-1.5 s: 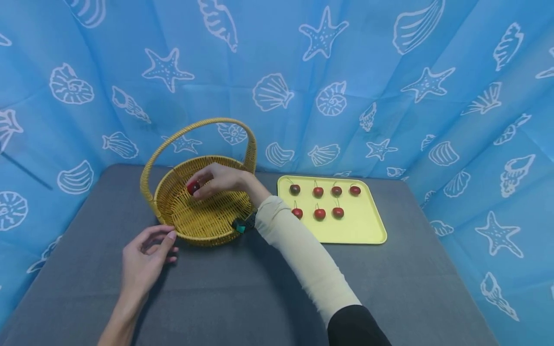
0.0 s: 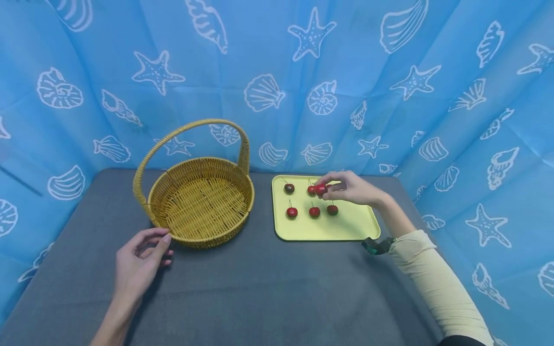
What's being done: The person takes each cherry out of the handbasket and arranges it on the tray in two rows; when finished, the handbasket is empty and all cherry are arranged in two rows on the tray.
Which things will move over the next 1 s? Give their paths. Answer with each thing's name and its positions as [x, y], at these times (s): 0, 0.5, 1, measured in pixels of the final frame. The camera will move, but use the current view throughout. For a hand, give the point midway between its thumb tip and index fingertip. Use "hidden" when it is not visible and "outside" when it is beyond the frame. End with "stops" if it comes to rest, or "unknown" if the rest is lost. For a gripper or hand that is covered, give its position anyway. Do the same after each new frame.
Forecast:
red cherry: [321, 190] [348, 204] [352, 208]
left hand: [174, 232] [172, 234] [146, 224]
right hand: [325, 193] [353, 207] [356, 210]

